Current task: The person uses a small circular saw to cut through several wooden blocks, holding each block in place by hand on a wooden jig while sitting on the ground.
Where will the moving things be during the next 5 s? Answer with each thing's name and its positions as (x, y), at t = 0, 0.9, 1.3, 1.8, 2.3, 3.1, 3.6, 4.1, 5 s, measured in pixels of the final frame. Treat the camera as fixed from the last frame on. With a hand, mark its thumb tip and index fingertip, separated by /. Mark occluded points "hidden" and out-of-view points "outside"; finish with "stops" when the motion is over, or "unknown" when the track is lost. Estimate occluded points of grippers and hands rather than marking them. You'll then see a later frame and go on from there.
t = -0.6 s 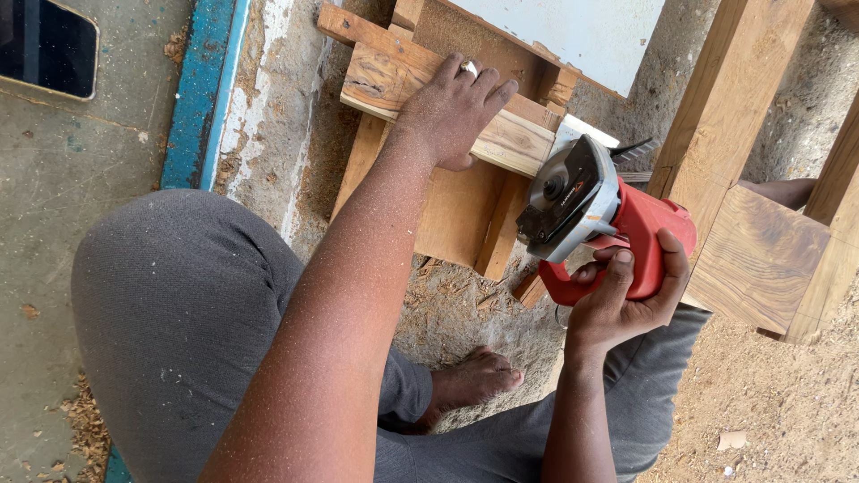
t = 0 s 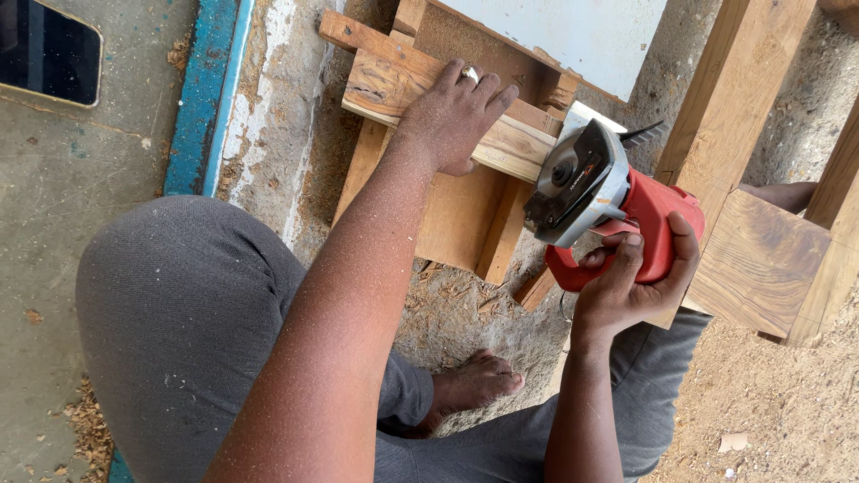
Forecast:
red and grey circular saw: (612, 205) (707, 196) (726, 230) (762, 263) (758, 265) (574, 269) (568, 249) (573, 233) (590, 164)
pale wooden block: (450, 118) (460, 121) (440, 130) (432, 202) (453, 151) (432, 136) (427, 128) stops
left hand: (464, 162)/(507, 83) (465, 164)/(502, 84) (431, 165)/(481, 85) (422, 214)/(435, 183) (480, 145)/(485, 91) (472, 142)/(465, 92) (473, 138)/(466, 86) stops
right hand: (637, 237)/(672, 220) (755, 236)/(801, 207) (756, 263)/(788, 245) (756, 268)/(790, 259) (762, 282)/(802, 266) (592, 301)/(620, 284) (586, 280)/(614, 265) (595, 264)/(621, 252) (614, 185)/(643, 166)

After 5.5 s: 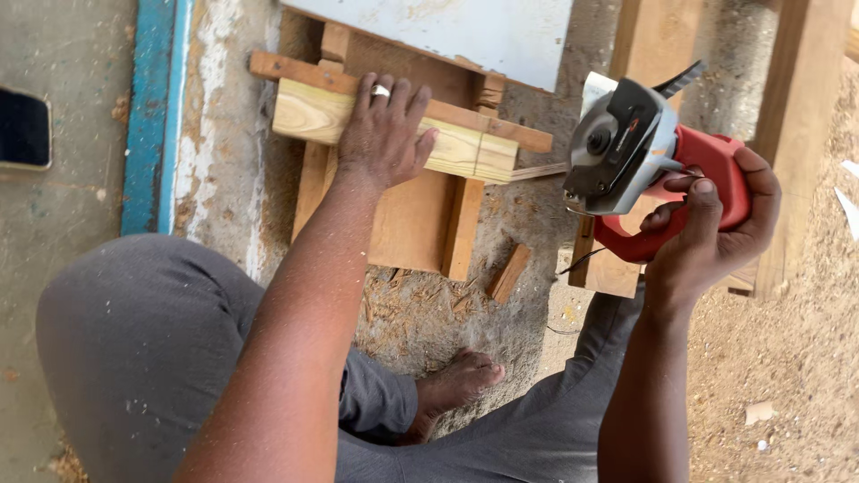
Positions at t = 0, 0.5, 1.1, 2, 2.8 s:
red and grey circular saw: (651, 164) (710, 181) (778, 182) (744, 199) (731, 190)
pale wooden block: (395, 133) (405, 143) (423, 234) (398, 137) (410, 131)
left hand: (430, 133)/(417, 87) (439, 147)/(434, 81) (449, 228)/(416, 207) (400, 148)/(392, 155) (406, 156)/(433, 111)
right hand: (704, 185)/(730, 155) (718, 195)/(754, 174) (751, 191)/(788, 168) (739, 205)/(770, 193) (724, 198)/(755, 182)

